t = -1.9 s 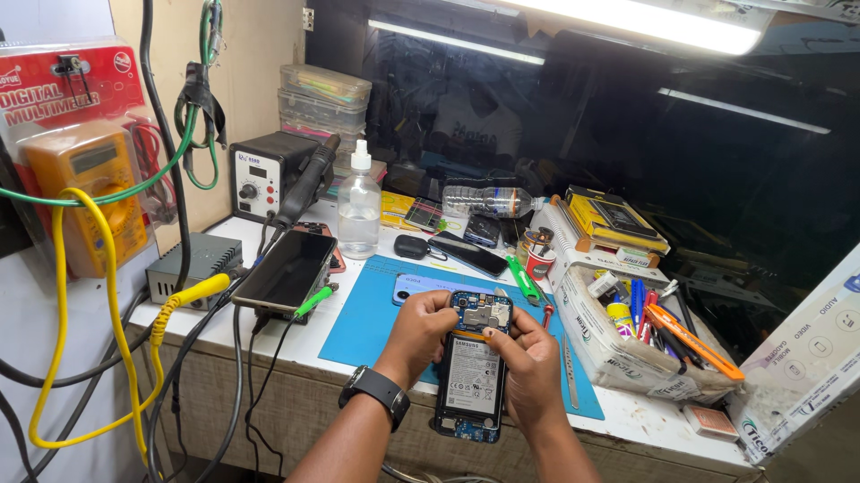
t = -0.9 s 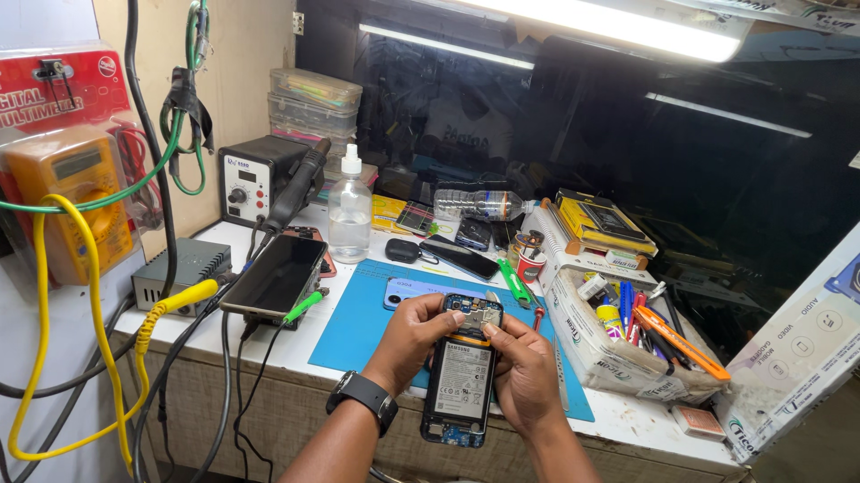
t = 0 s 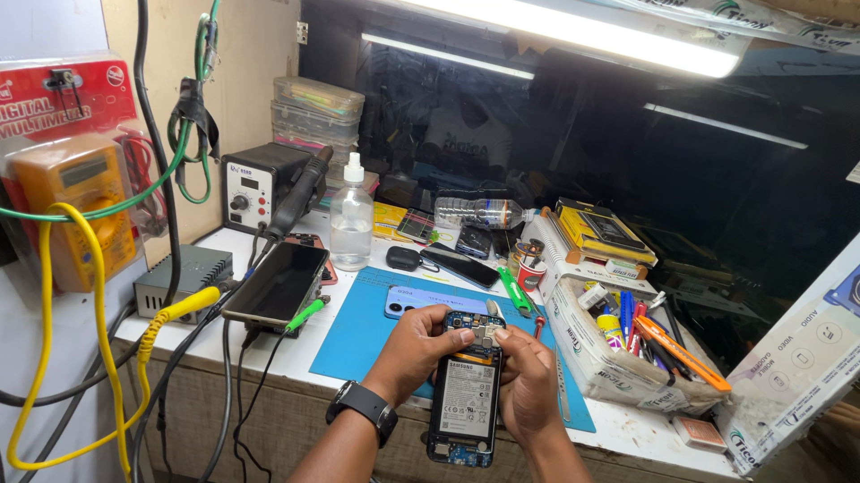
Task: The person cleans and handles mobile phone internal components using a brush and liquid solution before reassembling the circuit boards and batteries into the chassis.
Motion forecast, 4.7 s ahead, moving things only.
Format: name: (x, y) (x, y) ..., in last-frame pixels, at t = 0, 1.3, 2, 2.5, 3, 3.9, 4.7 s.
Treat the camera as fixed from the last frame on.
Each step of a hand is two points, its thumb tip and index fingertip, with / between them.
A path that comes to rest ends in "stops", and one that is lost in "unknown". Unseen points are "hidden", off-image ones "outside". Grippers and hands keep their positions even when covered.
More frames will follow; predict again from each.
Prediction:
opened Samsung phone with exposed battery and circuit board: (468, 389) (472, 400) (470, 404) (469, 408) (469, 408) (470, 389) (470, 391)
yellow display packaging sleeve: hidden hidden hidden outside (633, 305) (452, 293) (452, 293)
left hand: (472, 332)/(475, 328) (476, 341)/(478, 339) (481, 349)/(481, 344) (483, 351)/(481, 347) (482, 349)/(482, 346) (468, 331)/(477, 324) (473, 337)/(476, 329)

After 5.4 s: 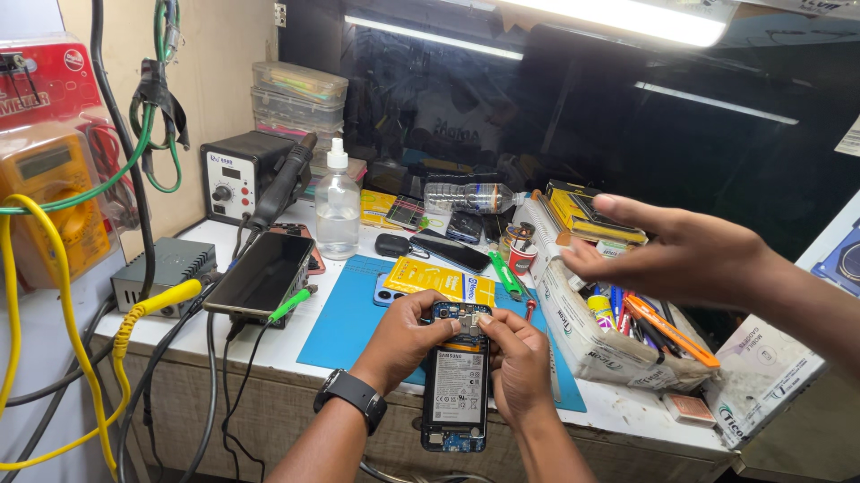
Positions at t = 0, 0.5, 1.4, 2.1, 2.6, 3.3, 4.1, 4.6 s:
opened Samsung phone with exposed battery and circuit board: (457, 378) (457, 376) (455, 361) stops
left hand: (460, 323)/(461, 315) (462, 327)/(463, 315) (450, 313)/(452, 298) (446, 308)/(450, 299) (446, 321)/(455, 297) stops
right hand: (485, 317)/(474, 314) (476, 325)/(476, 311) (479, 325)/(462, 295) (459, 338)/(464, 296) (465, 337)/(469, 293) (484, 324)/(473, 297) stops

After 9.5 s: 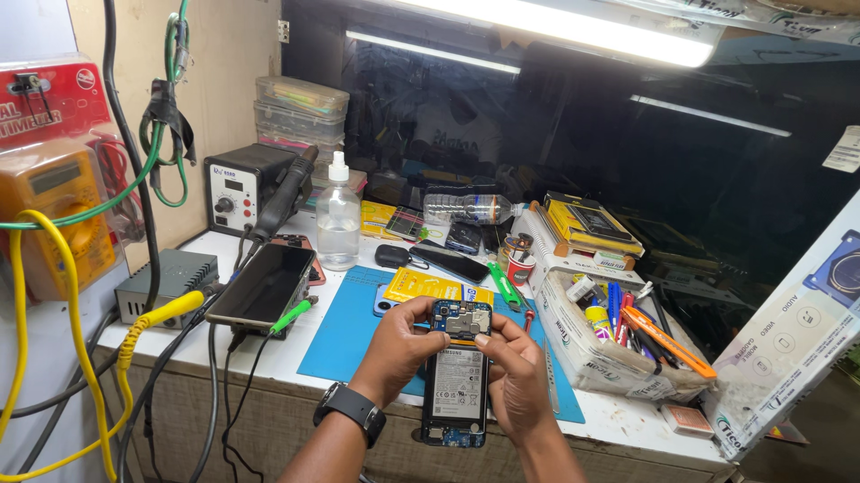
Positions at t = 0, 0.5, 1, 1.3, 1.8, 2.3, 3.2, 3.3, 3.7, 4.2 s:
opened Samsung phone with exposed battery and circuit board: (457, 374) (455, 376) (459, 376) (455, 369) (456, 371) (457, 372) (459, 387) (461, 389) stops
left hand: (448, 338)/(457, 315) (447, 340)/(456, 316) (450, 339)/(458, 317) (445, 331)/(454, 309) (446, 332)/(455, 311) (446, 326)/(452, 315) (452, 328)/(458, 323) (454, 328)/(458, 327) (460, 334)/(463, 333) (459, 336)/(460, 336)
right hand: (480, 338)/(472, 315) (480, 338)/(471, 316) (469, 340)/(472, 311) (485, 335)/(469, 308) (483, 330)/(471, 314) (481, 330)/(470, 313) (478, 329)/(468, 329) (478, 329)/(471, 328) (478, 330)/(470, 338) (485, 332)/(475, 335)

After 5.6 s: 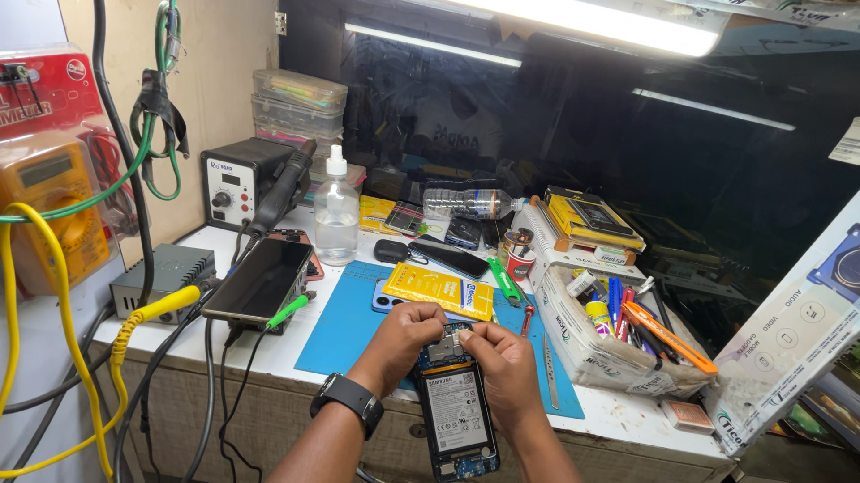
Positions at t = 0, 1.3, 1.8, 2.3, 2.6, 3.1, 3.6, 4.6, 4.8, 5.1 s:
opened Samsung phone with exposed battery and circuit board: (454, 400) (449, 399) (446, 396) (456, 372) (478, 360) (401, 362) (374, 352) (227, 243) (275, 278) (274, 281)
left hand: (442, 327)/(439, 339) (445, 324)/(444, 331) (441, 326)/(449, 324) (459, 327)/(461, 326) (483, 323)/(480, 325) (365, 350)/(431, 347) (355, 331)/(422, 340) (367, 267)/(384, 277) (369, 281)/(384, 292) (371, 284)/(380, 291)
right hand: (465, 335)/(457, 340) (470, 334)/(460, 339) (475, 334)/(464, 334) (501, 332)/(487, 328) (506, 338)/(500, 328) (530, 410)/(519, 363) (555, 400)/(548, 358) (471, 298)/(469, 280) (453, 314)/(458, 274) (444, 321)/(453, 273)

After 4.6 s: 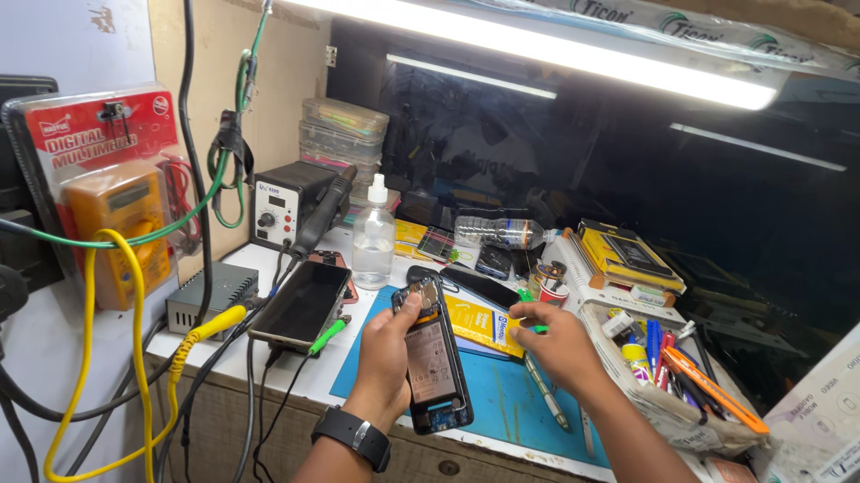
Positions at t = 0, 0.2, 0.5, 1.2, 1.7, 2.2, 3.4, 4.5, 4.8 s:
opened Samsung phone with exposed battery and circuit board: (430, 357) (414, 358) (411, 359) (459, 367) (522, 410) stops
yellow display packaging sleeve: (481, 323) (476, 323) (471, 319) (508, 294) (531, 315) (485, 330) (470, 313) (535, 350) (535, 350)
black replacement phone screen labelled Original Combo: hidden hidden hidden hidden hidden hidden (634, 420) (550, 468) (520, 417)
left hand: (413, 296)/(428, 307) (413, 309)/(425, 322) (414, 313)/(422, 320) (437, 322)/(416, 318) (453, 321)/(444, 312) (454, 303)/(477, 300) (461, 280)/(453, 275) outside/(532, 482) (514, 439)/(515, 415)
right hand: (511, 331)/(510, 312) (491, 345)/(496, 304) (481, 352)/(491, 302) (524, 328)/(546, 271) (544, 357)/(566, 294) (501, 366)/(518, 312) (706, 446)/(711, 436) (579, 426)/(570, 399) outside/(551, 413)

